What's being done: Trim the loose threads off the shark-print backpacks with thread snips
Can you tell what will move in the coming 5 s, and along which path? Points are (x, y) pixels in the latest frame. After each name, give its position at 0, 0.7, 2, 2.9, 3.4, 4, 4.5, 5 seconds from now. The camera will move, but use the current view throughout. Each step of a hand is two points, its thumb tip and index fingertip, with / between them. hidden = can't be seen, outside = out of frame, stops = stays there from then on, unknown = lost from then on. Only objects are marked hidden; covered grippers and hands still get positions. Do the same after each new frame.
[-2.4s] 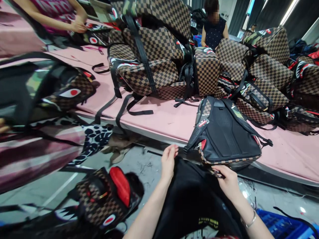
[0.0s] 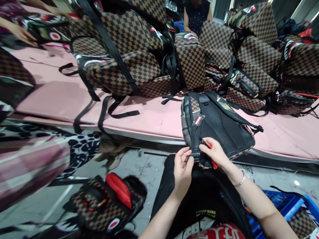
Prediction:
red-handled thread snips: (209, 147) (203, 136) (195, 145) (202, 148) (202, 159) (187, 164) (204, 162) (192, 170)
left hand: (192, 157)/(187, 149) (181, 150)/(182, 149) (187, 150)/(190, 147) (188, 152)/(189, 147) (196, 168)/(197, 163) unknown
right hand: (200, 147)/(201, 145) (201, 139)/(200, 135) (198, 147)/(194, 144) (192, 153)/(195, 147) (195, 152)/(196, 160) (190, 164)/(185, 163) (199, 162)/(198, 157) (194, 172)/(191, 171)

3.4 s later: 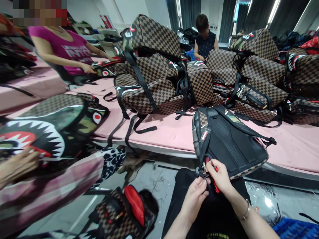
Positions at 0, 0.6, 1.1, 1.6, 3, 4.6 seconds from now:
red-handled thread snips: (212, 171) (199, 176) (215, 174) (204, 182) (219, 182) (229, 170)
right hand: (206, 164)/(207, 172) (201, 176)/(197, 175) (210, 174)/(209, 169) (205, 184)/(203, 183) (211, 178)/(215, 185) (223, 168)/(221, 165)

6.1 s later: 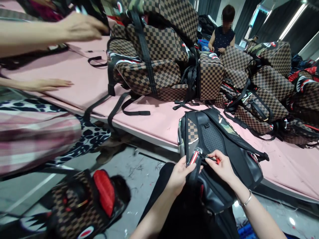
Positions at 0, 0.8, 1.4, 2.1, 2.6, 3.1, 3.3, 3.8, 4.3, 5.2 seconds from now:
checkered shark-print backpack with black padded back: (219, 156) (213, 158) (209, 160) (207, 161) (204, 161) (203, 163) (204, 163) (204, 161) (206, 163) (213, 163)
red-handled thread snips: (213, 159) (206, 147) (197, 137) (194, 142) (193, 140) (198, 137) (196, 137) (192, 142) (193, 146) (210, 160)
left hand: (197, 164)/(196, 157) (185, 170)/(187, 156) (182, 170)/(186, 157) (183, 170)/(187, 156) (183, 168)/(186, 154) (177, 166)/(182, 155) (178, 166)/(183, 155) (180, 168)/(185, 156) (185, 169)/(187, 155) (201, 167)/(198, 153)
right hand: (207, 160)/(208, 159) (200, 152)/(202, 149) (194, 146)/(194, 143) (190, 152)/(190, 148) (187, 150)/(188, 145) (194, 143)/(192, 138) (191, 143)/(190, 140) (188, 149)/(188, 146) (188, 152)/(187, 150) (210, 162)/(206, 158)

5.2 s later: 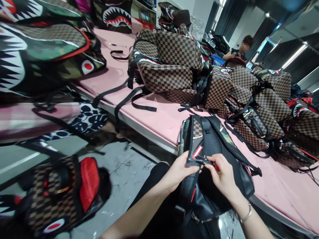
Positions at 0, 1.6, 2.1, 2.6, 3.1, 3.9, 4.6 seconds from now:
checkered shark-print backpack with black padded back: (213, 166) (207, 163) (202, 152) (201, 150) (209, 150) stops
red-handled thread snips: (210, 163) (267, 193) (228, 220) (229, 208) (220, 196) (229, 186) (226, 182)
left hand: (202, 168)/(200, 155) (170, 166)/(172, 171) (155, 145)/(158, 149) (182, 184)/(183, 173) (215, 188)/(216, 177) (210, 175)/(207, 178) (215, 178)/(208, 182)
right hand: (209, 165)/(206, 161) (267, 181)/(260, 179) (231, 203)/(222, 201) (223, 203)/(221, 194) (213, 192)/(210, 184) (229, 188)/(227, 185) (224, 186)/(225, 185)

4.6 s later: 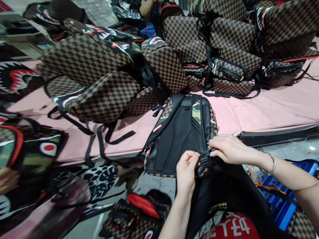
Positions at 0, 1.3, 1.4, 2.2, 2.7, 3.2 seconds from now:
checkered shark-print backpack with black padded back: (181, 135) (182, 142) (181, 143) (174, 141) stops
red-handled thread snips: (211, 148) (207, 167) (207, 169) (200, 148) (197, 148) (195, 149)
left hand: (198, 153)/(197, 158) (198, 153)/(195, 163) (191, 150)/(194, 160) (180, 146)/(187, 147) stops

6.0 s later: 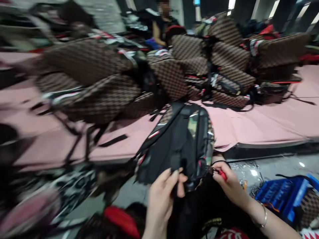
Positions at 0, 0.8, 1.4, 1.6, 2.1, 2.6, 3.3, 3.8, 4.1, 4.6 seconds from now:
checkered shark-print backpack with black padded back: hidden (172, 146) (173, 146) (172, 147) (174, 146) (174, 146) (174, 147) (177, 150) (183, 153) (190, 154)
red-handled thread snips: (220, 173) (201, 171) (199, 173) (204, 165) (197, 161) (195, 167) (200, 172) (218, 166) (223, 160) (232, 158)
right hand: (213, 175)/(210, 171) (194, 173)/(192, 173) (195, 173)/(192, 173) (194, 169)/(194, 164) (191, 165)/(193, 160) (194, 175)/(192, 173) (198, 178)/(194, 177) (212, 169)/(212, 162) (216, 162)/(217, 157) (225, 157)/(225, 157)

